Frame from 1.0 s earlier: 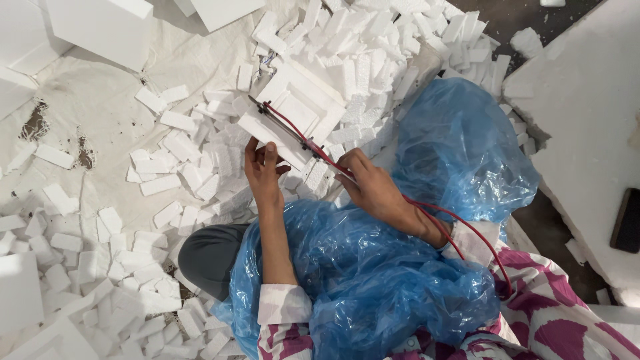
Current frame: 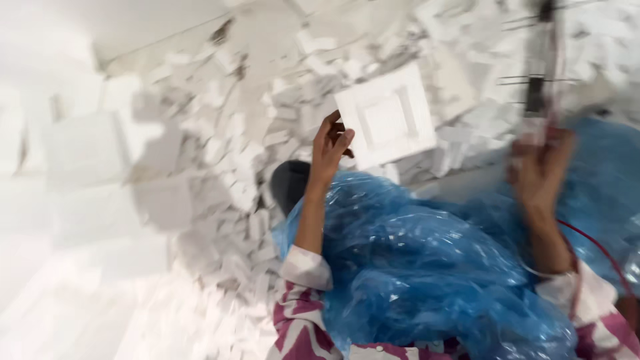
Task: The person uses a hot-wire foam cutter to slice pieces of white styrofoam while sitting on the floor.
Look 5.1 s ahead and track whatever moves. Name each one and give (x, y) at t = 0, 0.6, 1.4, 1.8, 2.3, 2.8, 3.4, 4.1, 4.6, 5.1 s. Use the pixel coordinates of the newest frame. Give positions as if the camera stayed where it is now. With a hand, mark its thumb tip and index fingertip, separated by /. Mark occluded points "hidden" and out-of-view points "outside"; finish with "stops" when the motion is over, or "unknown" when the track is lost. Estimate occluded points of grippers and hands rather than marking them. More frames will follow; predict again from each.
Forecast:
hot-wire foam cutter with red cable: (538, 75) (574, 86) (581, 85) (524, 88) (490, 100) (492, 101) (476, 106) (454, 116) (440, 123) (436, 122)
white foam block with square groove: (386, 116) (116, 171) (116, 171) (116, 171) hidden hidden hidden hidden hidden hidden
square white foam block: outside outside (283, 40) (412, 96) (437, 101) (436, 102) (436, 101) (448, 98) stops
left hand: (343, 132)/(336, 113) (255, 158)/(245, 150) (274, 75)/(264, 78) (371, 134)/(364, 124) (407, 134)/(394, 122) (411, 136)/(393, 119) (413, 137)/(395, 120) (420, 137)/(401, 120) stops
right hand: (522, 143)/(538, 136) (550, 142)/(562, 153) (559, 148)/(563, 153) (521, 149)/(527, 148) (493, 153)/(508, 145) (499, 155)/(513, 153) (485, 156)/(496, 145) (461, 168)/(473, 159) (454, 174)/(463, 165) (454, 173)/(462, 163)

